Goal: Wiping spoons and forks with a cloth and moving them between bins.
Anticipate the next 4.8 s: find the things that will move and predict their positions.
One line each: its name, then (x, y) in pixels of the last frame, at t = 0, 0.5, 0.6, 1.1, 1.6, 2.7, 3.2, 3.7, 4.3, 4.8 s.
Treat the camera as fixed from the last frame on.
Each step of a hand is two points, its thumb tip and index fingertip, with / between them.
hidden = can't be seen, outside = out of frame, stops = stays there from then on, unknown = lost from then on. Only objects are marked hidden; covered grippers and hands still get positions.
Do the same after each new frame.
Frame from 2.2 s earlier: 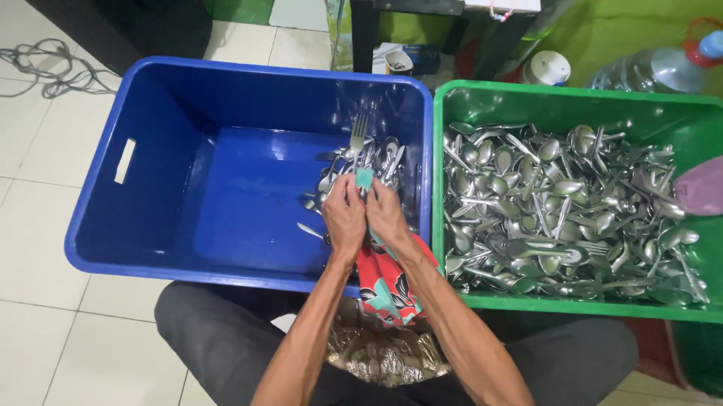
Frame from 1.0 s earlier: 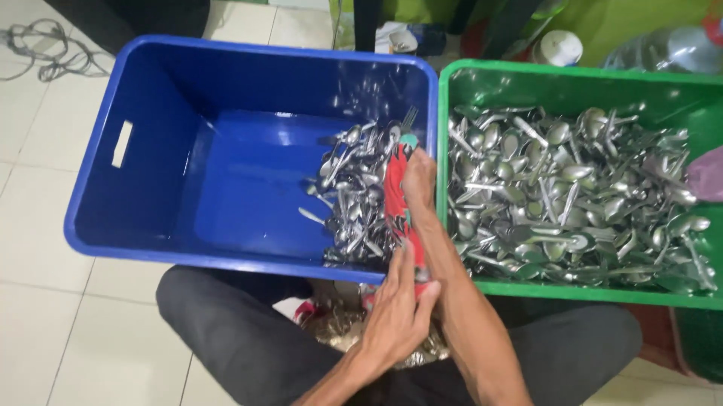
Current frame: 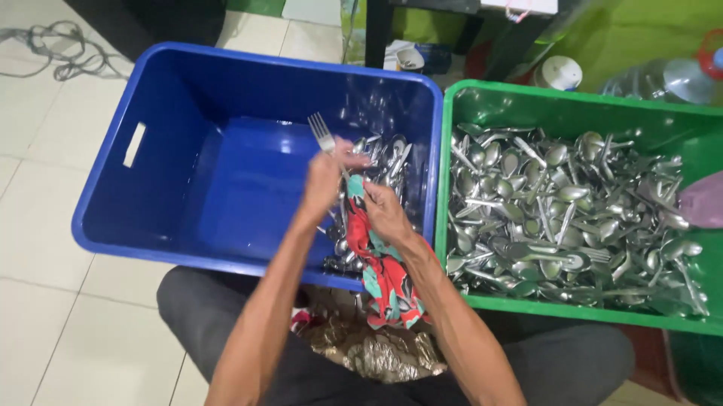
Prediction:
red floral cloth: (382, 262) (390, 248) (390, 244) (394, 263) (386, 245) (391, 243) (402, 237) (354, 285) (324, 299) (309, 285)
metal fork: (332, 152) (297, 136) (341, 165) (376, 200) (359, 200) (363, 180) (406, 149) (410, 142) (416, 132) (359, 272)
left hand: (337, 142)/(357, 145) (312, 146)/(332, 152) (334, 166)/(346, 168) (364, 215)/(380, 221) (353, 214)/(361, 213) (355, 212)/(365, 209) (391, 242)/(392, 243) (296, 205)/(325, 209) (296, 240)/(320, 241) (298, 296)/(325, 289)
right hand: (363, 194)/(352, 202) (392, 175)/(379, 174) (408, 168)/(397, 164) (390, 161)/(389, 192) (379, 189)/(380, 165) (399, 196)/(385, 184) (418, 170)/(407, 170) (437, 173)/(429, 176) (470, 193)/(471, 196) (393, 296)/(391, 300)

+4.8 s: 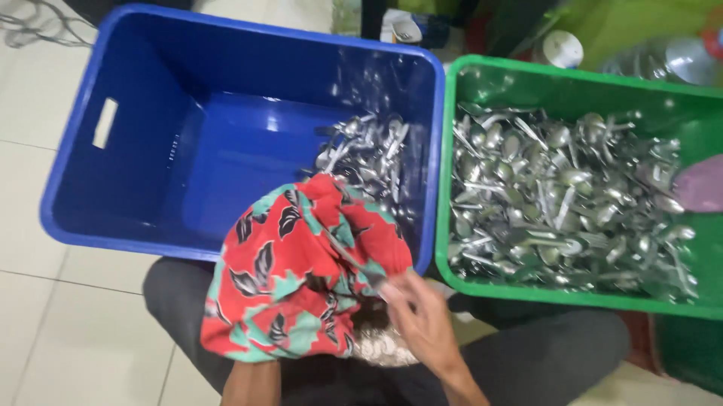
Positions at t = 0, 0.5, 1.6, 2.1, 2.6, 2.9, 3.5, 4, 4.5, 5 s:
red floral cloth: (299, 271) (316, 291) (297, 355) (350, 345) (291, 343) (334, 342) (365, 359) (266, 337) (268, 219) (305, 225)
metal fork: (352, 259) (346, 198) hidden hidden hidden hidden hidden hidden hidden hidden
left hand: (288, 283)/(316, 274) (316, 349)/(348, 319) (311, 326)/(321, 311) (176, 338)/(268, 352) outside (323, 301)/(301, 183) (306, 379)/(322, 330) outside/(292, 317) (245, 209)/(221, 203) (252, 206)/(282, 190)
right hand: (390, 288)/(388, 292) (403, 270)/(397, 259) (393, 377)/(347, 282) (415, 371)/(445, 361) (350, 394)/(326, 405) (370, 372)/(355, 347) (401, 398)/(365, 365) (312, 372)/(310, 367) (390, 122)/(389, 118) (402, 130)/(400, 116)

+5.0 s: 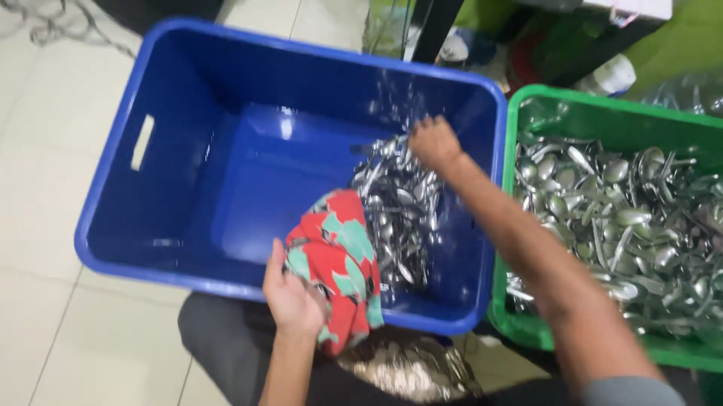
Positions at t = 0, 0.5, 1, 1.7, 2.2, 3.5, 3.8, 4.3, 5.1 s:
red floral cloth: (337, 265) (344, 270) (346, 260) (358, 263) (358, 270) (371, 269) (383, 276) (379, 285) (529, 339)
metal spoon: hidden hidden (363, 180) (385, 256) (438, 222) (392, 259) (425, 252) (370, 224) (312, 213)
left hand: (281, 242)/(313, 226) (313, 253)/(321, 235) (331, 228)/(322, 211) (346, 224)/(347, 219) (356, 230)/(353, 219) (363, 236)/(353, 215) (388, 247)/(370, 210) (378, 240)/(394, 246) (316, 232)/(331, 218)
right hand: (426, 153)/(424, 139) (413, 150)/(418, 147) (408, 212)/(407, 214) (408, 287)/(406, 289) (493, 225)/(497, 234) (408, 282)/(409, 283) (448, 266)/(445, 273) (392, 267)/(382, 276) (608, 309)/(584, 203)

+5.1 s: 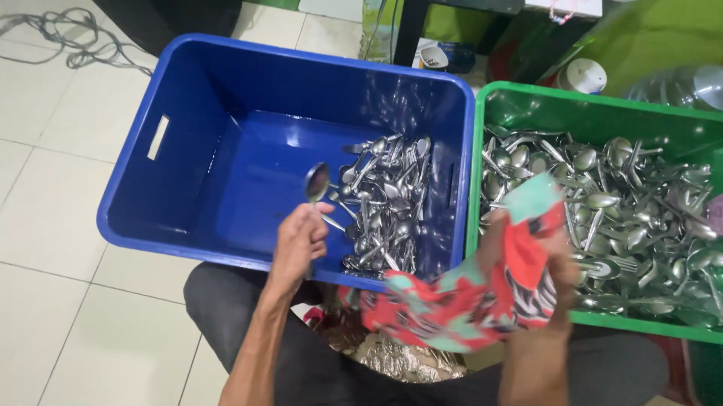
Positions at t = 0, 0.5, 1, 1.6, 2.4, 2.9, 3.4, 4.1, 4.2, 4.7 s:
red floral cloth: (486, 282) (419, 264) (419, 272) (417, 263) (403, 248) (403, 249) (397, 254) (384, 259) (402, 268) (414, 276)
metal spoon: (314, 201) (357, 211) (355, 209) (354, 199) (361, 194) (349, 209) (344, 203) (326, 193) (318, 201) (328, 179)
left hand: (317, 217)/(331, 206) (351, 218)/(367, 227) (355, 221)/(367, 234) (352, 218)/(363, 214) (365, 217)/(368, 199) (342, 167)/(357, 160) (334, 157)/(355, 167) (310, 143)/(325, 141) (303, 140)/(315, 137) (316, 150)/(337, 161)
right hand: (541, 245)/(528, 170) (375, 200)/(375, 195) (372, 190)/(374, 193) (399, 176)/(392, 156) (369, 184)/(377, 175) (391, 181)/(387, 174) (377, 196)/(368, 187) (349, 224)/(356, 227) (364, 199)/(357, 211) (350, 222)/(337, 199)

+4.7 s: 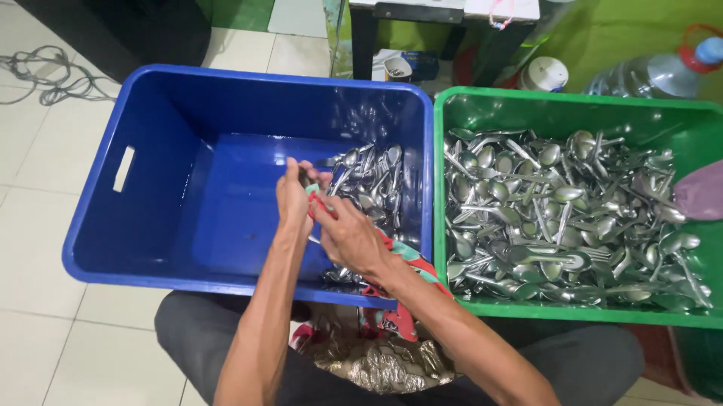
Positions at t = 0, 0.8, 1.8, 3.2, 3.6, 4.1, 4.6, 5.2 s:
red floral cloth: (395, 276) (396, 281) (395, 286) (357, 250) (366, 252) (374, 261) (400, 250) (399, 271)
metal spoon: (305, 186) (383, 108) (507, 175) stops
metal spoon: hidden hidden hidden (330, 170) (344, 151) (309, 169) (333, 191) (338, 208)
left hand: (287, 159)/(310, 167) (349, 83)/(354, 60) (347, 166)/(341, 173) (320, 146)/(324, 152) (329, 171)/(339, 181) (328, 174)/(347, 171) (324, 203)/(340, 210) (335, 215)/(346, 227)
right hand: (326, 227)/(311, 206) (337, 216)/(338, 214) (334, 259)/(335, 233) (344, 199)/(342, 215) (362, 199)/(353, 211) (334, 201)/(334, 211) (357, 145)/(356, 145) (346, 192)/(347, 190)

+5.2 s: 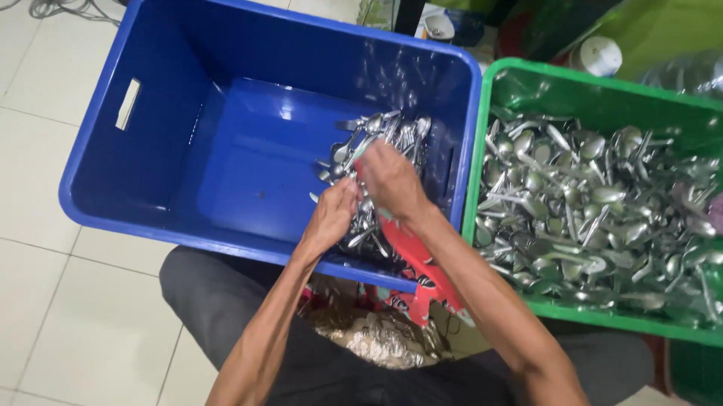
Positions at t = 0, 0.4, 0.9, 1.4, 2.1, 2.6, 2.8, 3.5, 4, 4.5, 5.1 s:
red floral cloth: (412, 254) (412, 241) (407, 243) (409, 233) (413, 259) (409, 244) (396, 245) (415, 271) (397, 255) (401, 265) (398, 276)
metal spoon: (355, 180) (350, 162) (353, 166) (359, 157) (358, 169) (356, 173) (346, 177) (348, 156) (342, 163) (296, 149) hidden
left hand: (351, 188)/(361, 201) (337, 181)/(354, 186) (344, 182)/(356, 192) (353, 178)/(363, 176) (354, 180)/(367, 191) (345, 173)/(343, 171) (351, 155)/(363, 150) (343, 144)/(366, 138) (322, 133)/(335, 125) (251, 115)/(255, 115) (375, 157)/(378, 157)
right hand: (366, 164)/(367, 162) (389, 139)/(389, 134) (381, 137)/(375, 132) (400, 129)/(390, 133) (356, 158)/(360, 150) (359, 171)/(370, 187) (351, 181)/(366, 195) (355, 157)/(354, 139) (348, 193)/(348, 175) (349, 223)/(351, 219) (350, 260)/(356, 250)

